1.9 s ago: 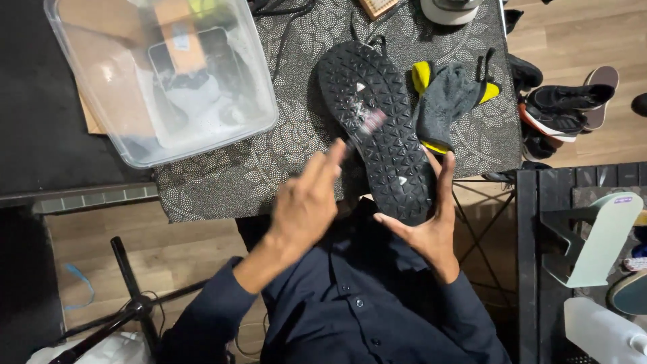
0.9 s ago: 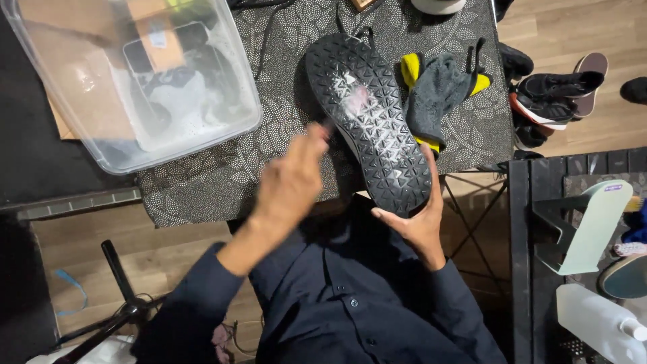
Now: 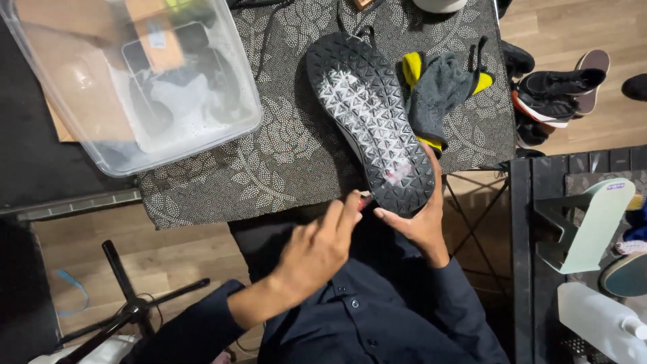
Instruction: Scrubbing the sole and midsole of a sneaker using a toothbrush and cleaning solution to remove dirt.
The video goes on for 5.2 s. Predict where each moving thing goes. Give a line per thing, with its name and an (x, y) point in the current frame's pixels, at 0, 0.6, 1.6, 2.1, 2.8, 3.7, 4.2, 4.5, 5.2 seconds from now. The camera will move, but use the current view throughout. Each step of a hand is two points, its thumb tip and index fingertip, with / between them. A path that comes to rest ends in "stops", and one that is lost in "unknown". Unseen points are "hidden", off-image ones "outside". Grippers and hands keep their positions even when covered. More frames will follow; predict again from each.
black sneaker with treaded sole: (374, 121) (368, 120) (373, 119) (372, 120) (371, 119) (383, 117) (391, 107) (390, 102) (386, 129)
red-handled toothbrush: (374, 192) (370, 175) (382, 157) (394, 157) (311, 75) (353, 138) (341, 148) (323, 138) (299, 140)
left hand: (359, 218)/(358, 192) (354, 199)/(356, 171) (374, 183)/(357, 164) (379, 181)/(367, 163) (308, 99)/(295, 100) (344, 166)/(335, 154) (331, 172)/(325, 164) (314, 161)/(311, 154) (299, 172)/(290, 156)
right hand: (376, 211)/(430, 144) (373, 213)/(426, 141) (393, 209)/(437, 136) (391, 207)/(440, 140) (392, 205)/(440, 136) (404, 203)/(463, 143) (462, 139)/(491, 114) (405, 171)/(473, 92) (429, 180)/(446, 110)

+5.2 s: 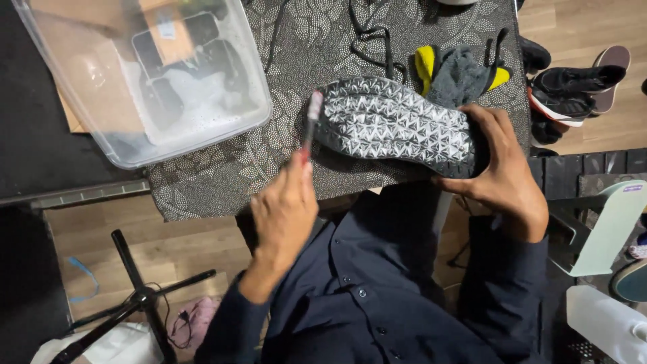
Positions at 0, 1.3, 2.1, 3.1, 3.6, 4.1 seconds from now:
red-handled toothbrush: (309, 136) (339, 164) (328, 172) (321, 142) (323, 115) (416, 141)
left hand: (308, 169)/(300, 153) (331, 193)/(326, 175) (325, 201)/(318, 183) (320, 171)/(312, 153) (325, 151)/(320, 118) (404, 170)/(409, 142)

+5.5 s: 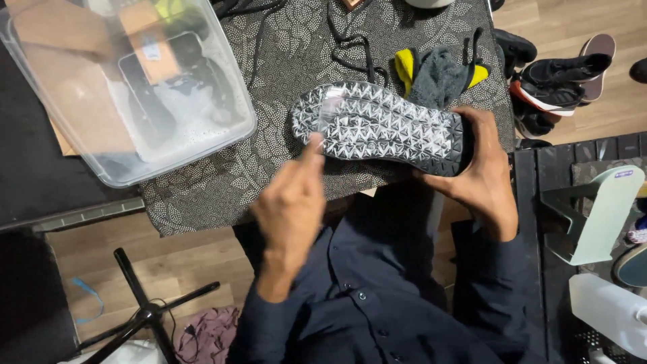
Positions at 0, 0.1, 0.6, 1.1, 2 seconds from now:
black sneaker with treaded sole: (381, 126) (381, 125) (384, 124) (371, 121) (355, 104)
red-handled toothbrush: (320, 129) (299, 128) (329, 133) (424, 184) (365, 166)
left hand: (312, 161)/(318, 136) (296, 162)/(295, 134) (321, 166)/(324, 140) (402, 212)/(418, 194) (355, 194)/(360, 172)
right hand: (420, 174)/(453, 105) (417, 174)/(455, 105) (415, 178)/(461, 102) (405, 182)/(462, 116) (375, 163)/(441, 116)

